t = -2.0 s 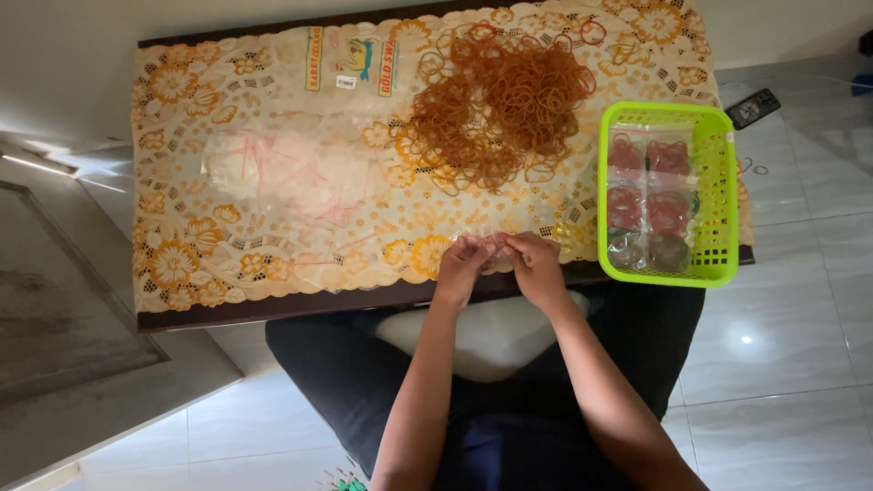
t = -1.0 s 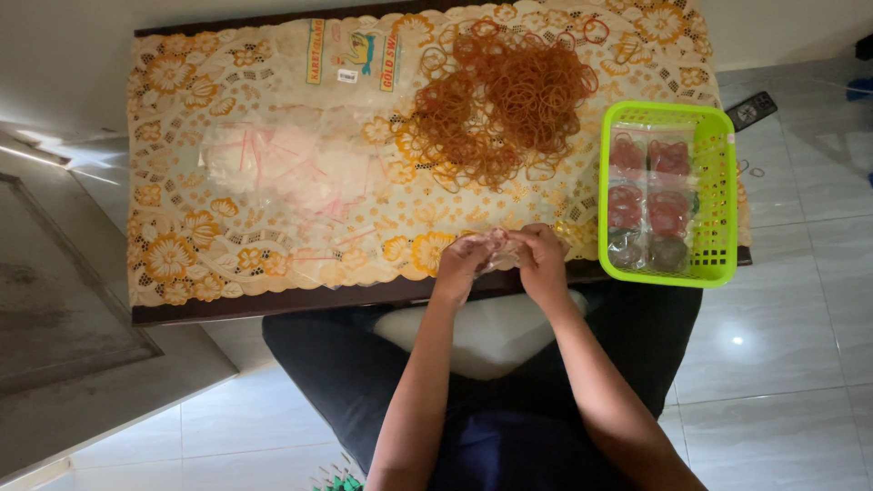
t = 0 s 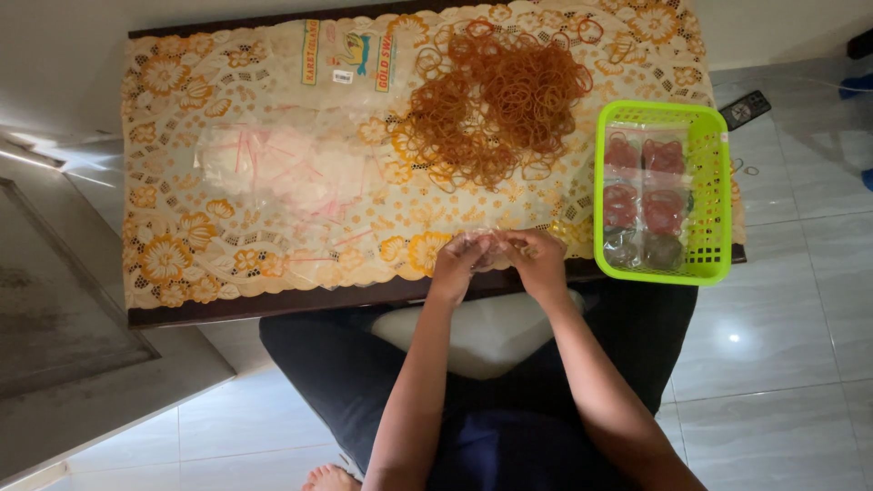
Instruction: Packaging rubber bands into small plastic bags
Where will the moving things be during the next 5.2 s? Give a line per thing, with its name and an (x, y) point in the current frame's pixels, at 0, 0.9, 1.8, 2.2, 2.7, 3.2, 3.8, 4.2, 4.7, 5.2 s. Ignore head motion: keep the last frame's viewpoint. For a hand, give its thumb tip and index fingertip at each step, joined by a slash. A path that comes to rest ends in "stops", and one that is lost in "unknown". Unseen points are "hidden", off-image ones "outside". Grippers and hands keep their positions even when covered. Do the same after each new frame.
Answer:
small clear zip bag of red rubber bands: (488, 250) (483, 250) (489, 253) (492, 248) (494, 247) (490, 249) (489, 249) (489, 253) (495, 248) (511, 240)
left hand: (489, 241)/(486, 242) (498, 250)/(492, 242) (495, 247)/(492, 238) (494, 247)/(486, 240) (494, 234)/(486, 244) (490, 238)/(489, 239) (486, 237)/(484, 236) (487, 241)/(483, 243) (484, 237)/(485, 236) (467, 229)/(485, 223)
right hand: (498, 242)/(500, 233) (495, 246)/(488, 240) (510, 244)/(493, 237) (524, 232)/(493, 235) (519, 232)/(500, 240) (502, 242)/(495, 248) (501, 244)/(493, 241) (495, 245)/(491, 240) (511, 239)/(509, 231) (571, 211)/(560, 219)

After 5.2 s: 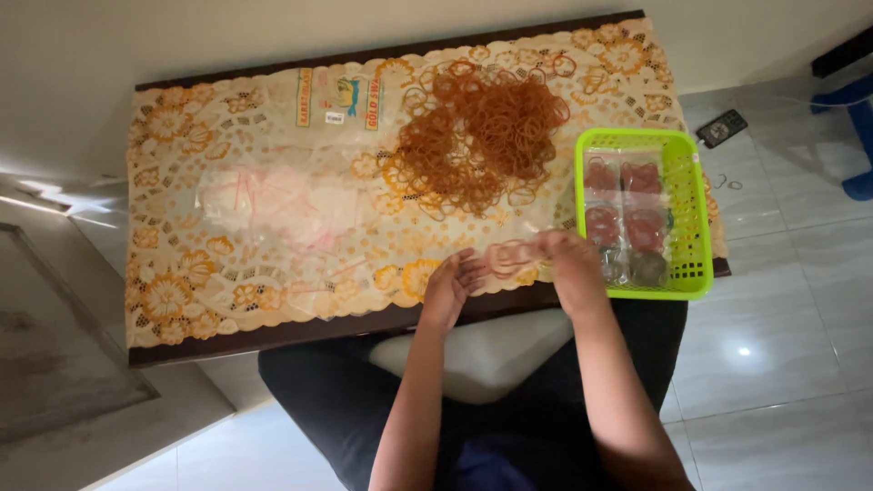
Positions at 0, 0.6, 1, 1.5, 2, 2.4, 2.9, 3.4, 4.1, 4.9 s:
small clear zip bag of red rubber bands: (496, 263) (478, 270) (492, 183) (489, 175) (485, 170) (485, 174) (486, 174) (473, 178) (450, 266) (456, 272)
small bunch of red rubber bands: hidden hidden hidden (568, 61) (547, 67) (535, 77) (543, 73) (546, 89) (506, 250) (505, 259)
left hand: (454, 255)/(471, 248) (462, 236)/(491, 240) (468, 144)/(515, 154) (467, 151)/(505, 149) (463, 146)/(501, 145) (463, 146)/(500, 147) (464, 148)/(502, 149) (439, 146)/(490, 142) (418, 245)/(456, 233) (438, 244)/(475, 236)
right hand: (550, 234)/(540, 242) (496, 247)/(488, 243) (540, 101)/(543, 98) (570, 68)/(566, 72) (544, 65)/(550, 75) (547, 86)/(549, 79) (550, 79)/(553, 70) (549, 86)/(541, 87) (514, 239)/(516, 232) (504, 243)/(503, 236)

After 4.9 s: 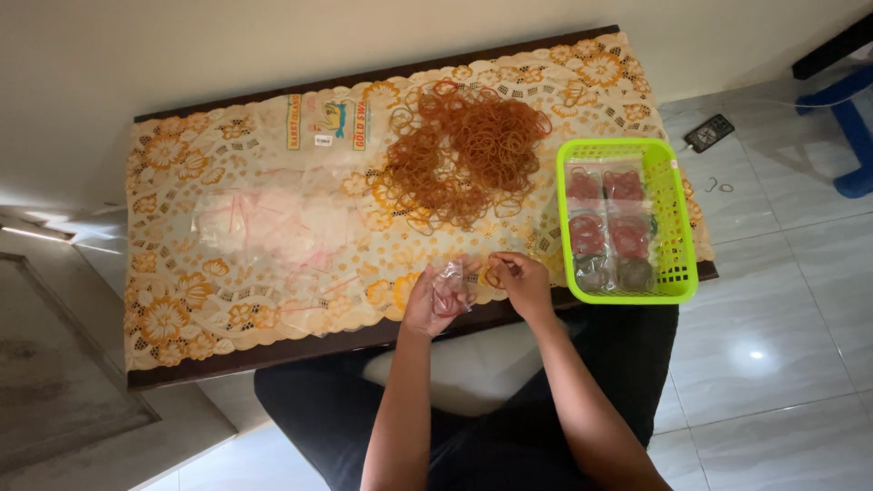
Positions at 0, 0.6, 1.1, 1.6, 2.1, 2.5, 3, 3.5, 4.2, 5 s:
small bunch of red rubber bands: (496, 274) (500, 276) (500, 276) (500, 276) (500, 276) (500, 276) (496, 275) (491, 277) (481, 280) (478, 293)
right hand: (495, 260)/(494, 252) (483, 200)/(480, 193) (482, 200)/(480, 190) (493, 258)/(490, 254) (479, 208)/(487, 199) (492, 207)/(496, 203) (503, 268)/(507, 264) (500, 267)/(498, 264) (494, 279)/(485, 267) (478, 308)/(478, 308)

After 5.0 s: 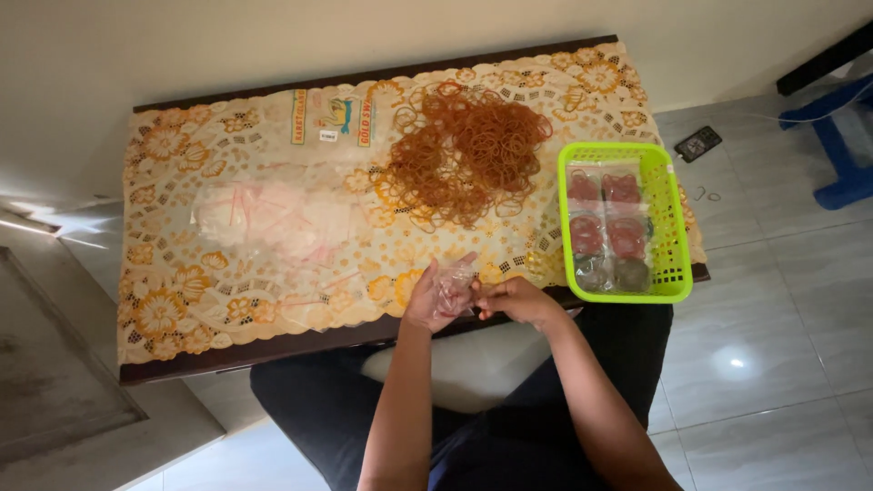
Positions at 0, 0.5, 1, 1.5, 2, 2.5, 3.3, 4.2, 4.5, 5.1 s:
small bunch of red rubber bands: (477, 291) (512, 268) (490, 243) (459, 257) hidden hidden hidden hidden hidden hidden
left hand: (433, 257)/(474, 253) (422, 254)/(476, 252) (439, 255)/(479, 259) (450, 259)/(472, 267) (448, 263)/(469, 273) (446, 261)/(456, 284) (443, 257)/(468, 267) (442, 258)/(459, 279) (441, 251)/(459, 284) (463, 267)/(474, 266)
right hand: (478, 305)/(477, 306) (509, 270)/(509, 272) (485, 253)/(489, 246) (465, 264)/(467, 259) (459, 282)/(463, 275) (440, 290)/(460, 304) (461, 262)/(463, 281) (446, 271)/(452, 280) (450, 276)/(453, 278) (469, 265)/(471, 265)

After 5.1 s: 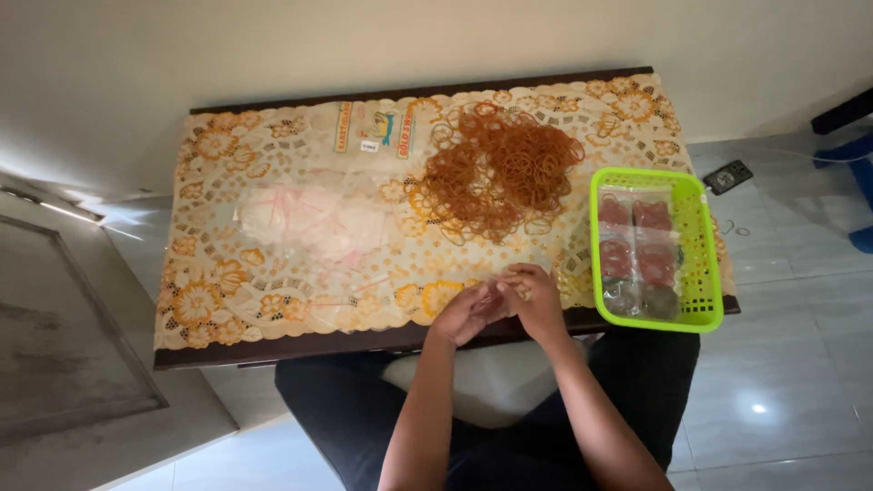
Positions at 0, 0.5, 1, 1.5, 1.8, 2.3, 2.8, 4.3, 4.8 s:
small clear zip bag of red rubber bands: (492, 300) (496, 299) (497, 301) (498, 303) (493, 303) (479, 289) stops
left hand: (491, 284)/(501, 284) (496, 288)/(495, 287) (490, 291)/(485, 298) (505, 284)/(503, 283) (459, 262)/(500, 281) (445, 262)/(499, 279) (446, 266)/(492, 280) (445, 256)/(496, 270) (442, 256)/(498, 276)
right hand: (499, 283)/(500, 283) (508, 284)/(507, 278) (511, 283)/(514, 273) (506, 287)/(506, 286) (506, 280)/(507, 281) (518, 226)/(525, 213) (514, 214)/(520, 210) (521, 198)/(524, 189) (529, 186)/(532, 183)

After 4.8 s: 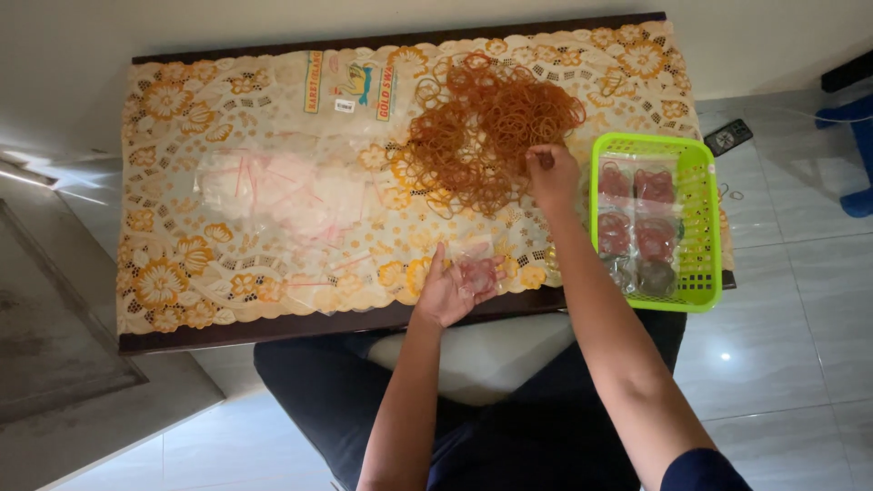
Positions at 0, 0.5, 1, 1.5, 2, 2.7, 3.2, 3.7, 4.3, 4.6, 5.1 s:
small clear zip bag of red rubber bands: (476, 269) (474, 269) (477, 269) (470, 274) (471, 280) stops
few reddish-brown rubber bands: (532, 158) (525, 177) (509, 236) (497, 259) (499, 266) stops
left hand: (432, 236)/(494, 259) (431, 245)/(491, 260) (422, 244)/(483, 249) (420, 251)/(472, 257) (419, 251)/(481, 255) (427, 251)/(489, 260) stops
right hand: (528, 155)/(532, 150) (529, 179)/(530, 170) (518, 236)/(518, 225) (509, 260)/(507, 250) (502, 260)/(498, 254) (511, 259)/(509, 251) (507, 265)/(503, 257) stops

